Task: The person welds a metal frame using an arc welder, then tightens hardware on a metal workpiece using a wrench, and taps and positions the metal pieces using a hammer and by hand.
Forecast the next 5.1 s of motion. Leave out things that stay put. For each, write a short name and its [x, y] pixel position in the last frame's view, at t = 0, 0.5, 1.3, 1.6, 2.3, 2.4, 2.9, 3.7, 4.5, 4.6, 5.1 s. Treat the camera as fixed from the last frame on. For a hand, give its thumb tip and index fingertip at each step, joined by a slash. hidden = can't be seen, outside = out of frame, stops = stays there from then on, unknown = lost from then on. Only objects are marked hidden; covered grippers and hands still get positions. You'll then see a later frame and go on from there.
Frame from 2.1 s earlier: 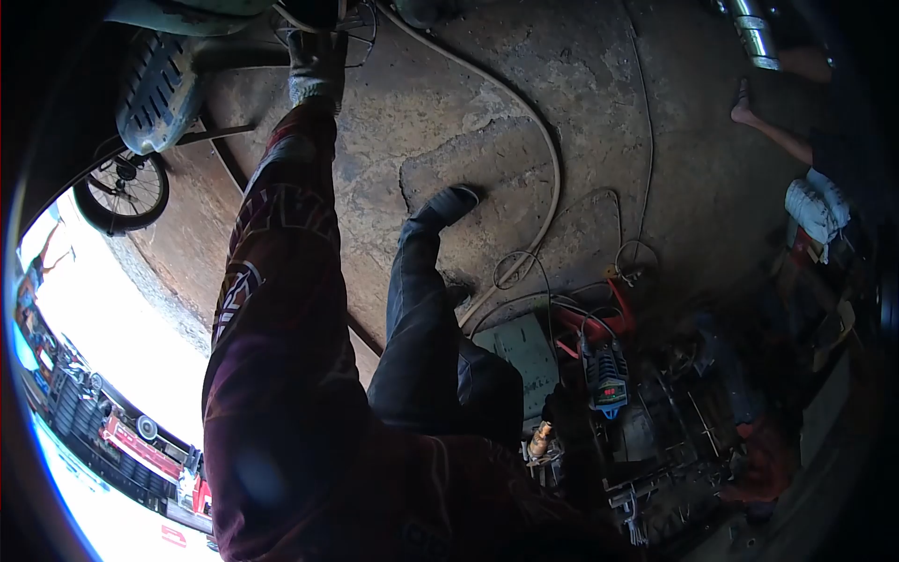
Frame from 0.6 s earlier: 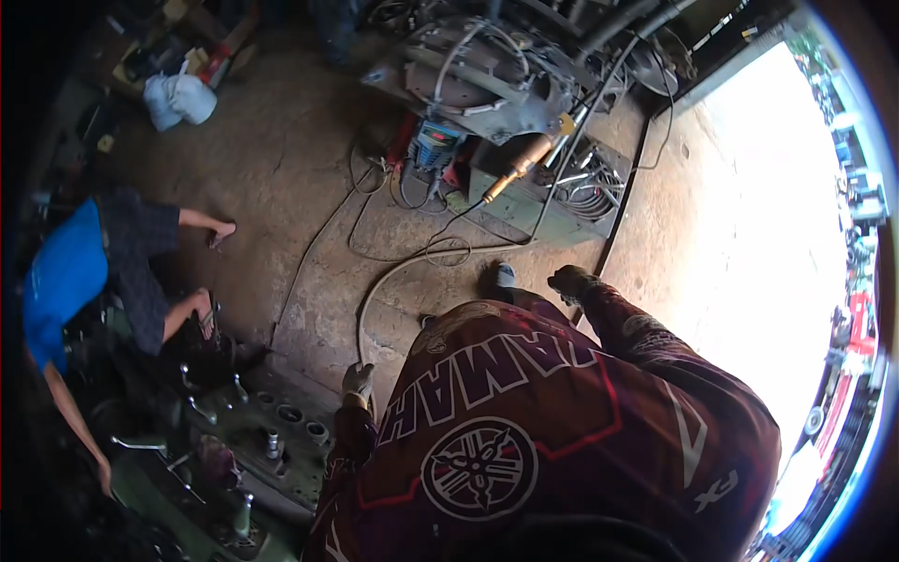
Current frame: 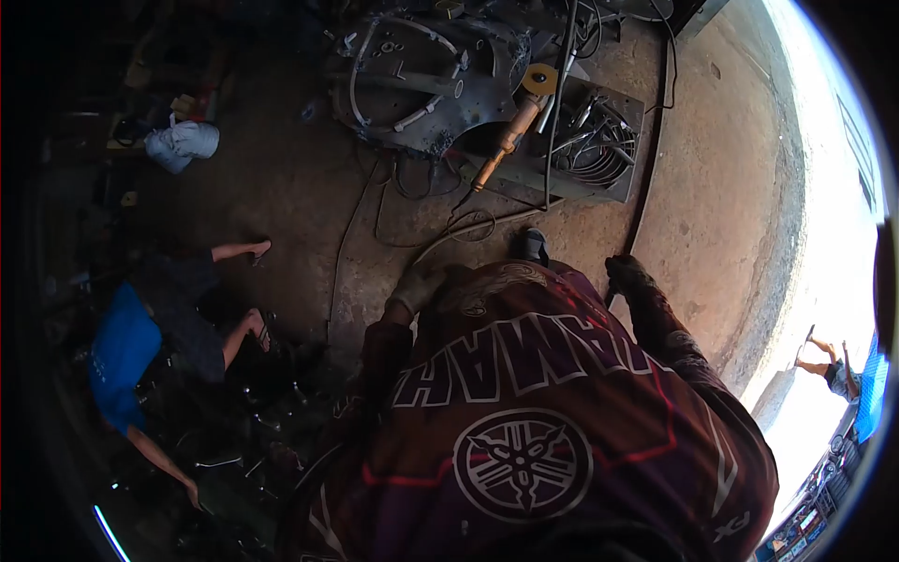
curved steel rod: hidden [600, 46] [600, 46] [590, 34] [650, 65] [651, 72] [680, 131] [713, 184] [678, 231] [651, 198] [513, 180]
left hand: [440, 275]/[434, 260] [386, 270]/[389, 259] [395, 231]/[399, 222] [382, 266]/[384, 255] [400, 235]/[400, 224] [402, 236]/[402, 225] [389, 241]/[389, 231] [363, 231]/[369, 223] [381, 211]/[393, 196] [386, 201]/[403, 185] [369, 163]/[376, 149]
right hand: [604, 261]/[608, 274] [580, 267]/[579, 282] [588, 77]/[597, 80] [582, 32]/[588, 37] [646, 49]/[646, 56] [650, 57]/[648, 68] [669, 122]/[667, 124] [673, 175]/[679, 161] [612, 215]/[609, 192] [597, 189]/[581, 166] [497, 166]/[482, 157]

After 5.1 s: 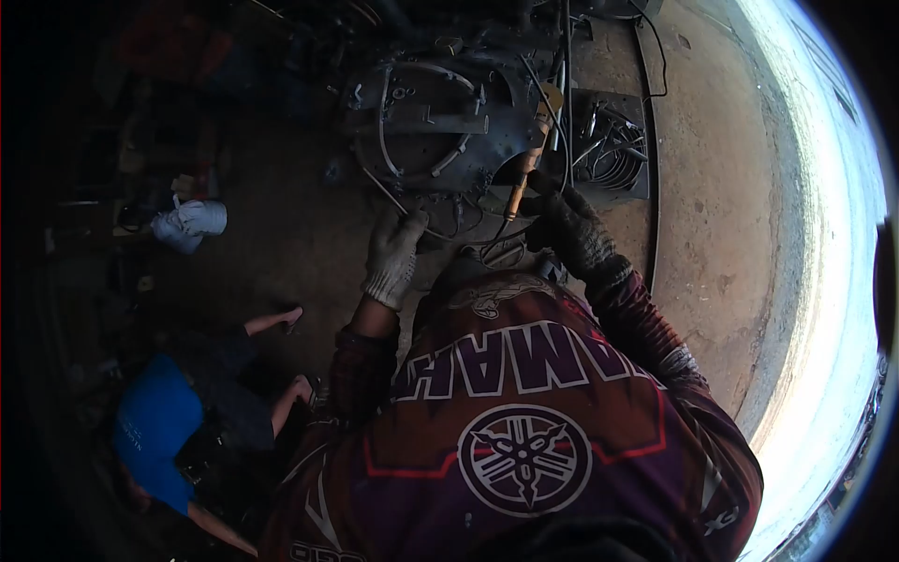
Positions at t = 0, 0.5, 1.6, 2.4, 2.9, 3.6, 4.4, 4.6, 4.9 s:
curved steel rod: [555, 204] [508, 208] [460, 209] [436, 207] [441, 207] [436, 194] [413, 166] [428, 168] [430, 168]
left hand: [421, 213]/[422, 198] [394, 187]/[399, 175] [350, 143]/[354, 120] [375, 138]/[371, 122] [375, 140]/[377, 127] [371, 133]/[370, 118] [368, 132]/[367, 119] [367, 134]/[368, 120] [364, 135]/[361, 117]
right hand: [552, 195]/[530, 188] [526, 180]/[519, 173] [478, 175]/[490, 177] [459, 184]/[477, 178] [464, 184]/[479, 176] [459, 167]/[466, 163] [438, 144]/[451, 149] [448, 144]/[461, 152] [450, 155]/[465, 159]

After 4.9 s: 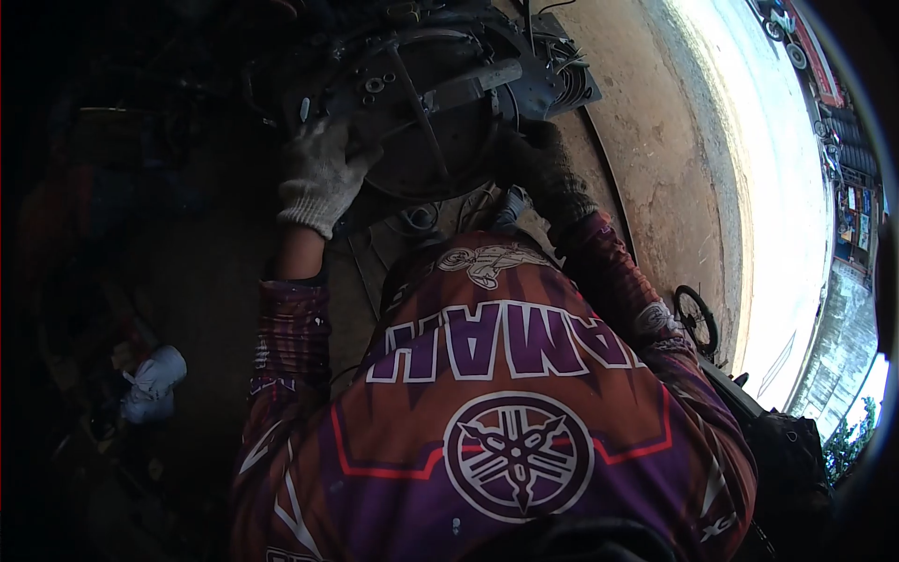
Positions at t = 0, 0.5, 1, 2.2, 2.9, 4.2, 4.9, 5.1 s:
curved steel rod: [506, 152] [489, 163] [489, 163] [497, 146] [500, 141] [487, 143] stops
left hand: [377, 149]/[354, 130] [376, 187]/[357, 194] [378, 172]/[374, 185] [408, 190]/[403, 172] [406, 193]/[407, 180] [401, 197]/[402, 180] stops
right hand: [504, 130]/[504, 129] [499, 135]/[502, 151] [495, 131]/[493, 151] [500, 127]/[502, 128] [507, 124]/[506, 135] [523, 88]/[521, 74] [580, 109]/[583, 102] [587, 106]/[589, 101]

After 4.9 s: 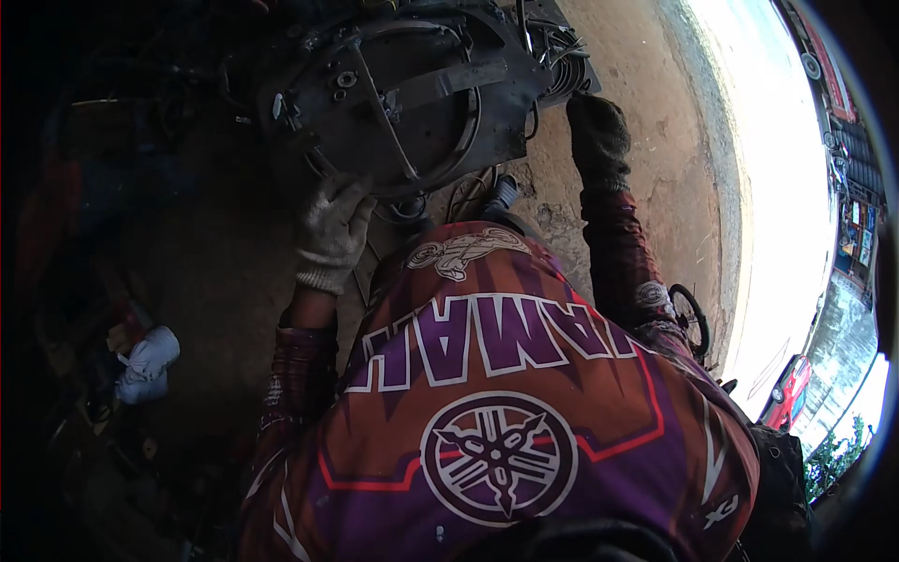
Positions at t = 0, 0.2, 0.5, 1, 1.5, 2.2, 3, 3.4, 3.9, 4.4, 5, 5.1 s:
curved steel rod: [464, 143] [464, 143] [464, 143] [464, 143] [464, 143] [464, 143] [464, 113] [436, 119] stops
open-end steel wrench: hidden hidden hidden hidden outside outside [549, 118] [531, 108] [536, 90] [538, 85] [529, 107] [534, 87]
left hand: [370, 200]/[369, 181] [368, 197]/[368, 175] [282, 129]/[273, 104] [350, 2]/outside [337, 11]/outside outside [500, 144]/[491, 117] [472, 133]/[452, 142] stops
right hand: [568, 104]/[573, 97] [576, 101]/[580, 96] [583, 109]/[582, 102] [590, 158]/[590, 153] [572, 191]/[573, 190] [574, 176]/[577, 174] [590, 155]/[577, 139] [567, 142]/[558, 125] [564, 138]/[560, 116] [574, 129]/[569, 109] [565, 130]/[558, 110] [565, 132]/[558, 110]

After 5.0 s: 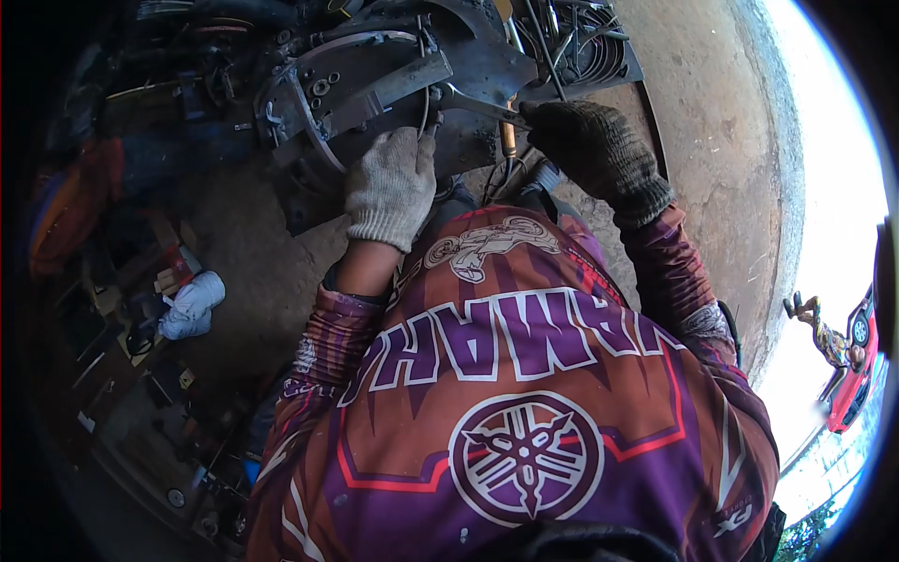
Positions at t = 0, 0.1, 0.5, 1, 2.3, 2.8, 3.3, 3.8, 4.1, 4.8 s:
curved steel rod: [426, 115] [426, 116] [439, 114] [452, 110] [464, 100] [439, 114] [402, 129] [394, 128] [390, 134] [399, 131]
open-end steel wrench: [492, 110] [496, 86] [472, 18] [334, 16] hidden hidden hidden hidden hidden hidden
metal T-shaped hammer: hidden hidden hidden hidden hidden hidden [570, 33] [570, 33] [574, 29] [585, 13]
right hand: [538, 136]/[530, 111] [535, 139]/[528, 112] [534, 49]/[528, 26] [349, 10]/[351, 5] [554, 19]/[546, 5] [570, 160]/[573, 166] [584, 187]/[583, 195] [576, 128]/[577, 135] [572, 50]/[580, 54] [578, 36]/[589, 44]

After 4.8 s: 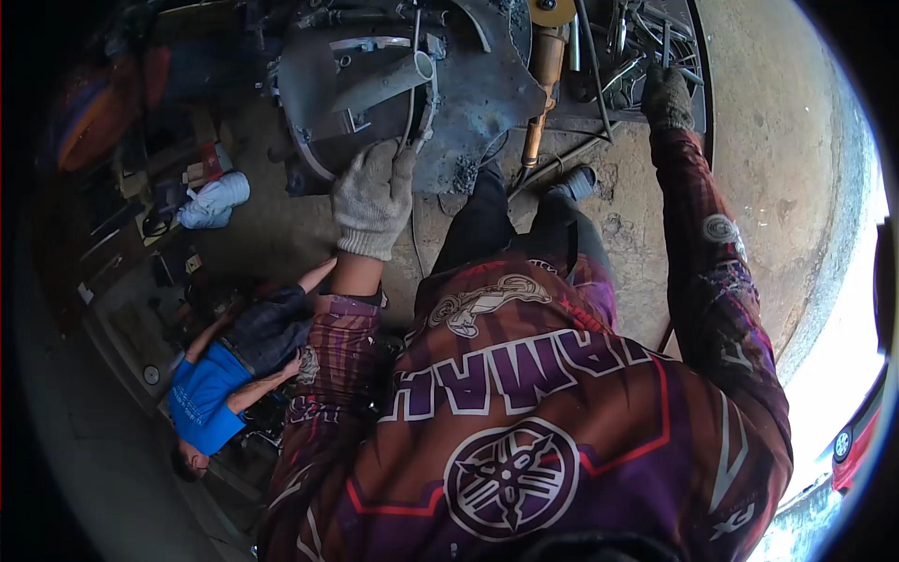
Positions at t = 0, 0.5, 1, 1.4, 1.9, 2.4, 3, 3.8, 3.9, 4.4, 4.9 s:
curved steel rod: [410, 124] [414, 122] [418, 128] [417, 128] [416, 129] [409, 126] [400, 134] [411, 126] [412, 125] [424, 134] [419, 144]
metal T-shaped hammer: [666, 42] [626, 92] [482, 92] [477, 97] [487, 95] [464, 189] [430, 178] [428, 169] [424, 190] [537, 142] [499, 14]
left hand: [412, 155]/[395, 147] [409, 161]/[396, 152] [411, 166]/[402, 156] [409, 166]/[400, 156] [408, 164]/[400, 156] [396, 170]/[403, 159] [384, 169]/[394, 162] [391, 174]/[394, 146] [391, 173]/[394, 145] [422, 174]/[416, 151] [415, 185]/[410, 163]
right hand: [647, 66]/[658, 77] [616, 167]/[606, 148] [500, 144]/[509, 133] [537, 178]/[508, 132] [546, 173]/[518, 121] [520, 227]/[500, 183] [481, 232]/[466, 182] [483, 223]/[460, 174] [488, 230]/[462, 186] [531, 213]/[542, 173] [522, 92]/[531, 57]

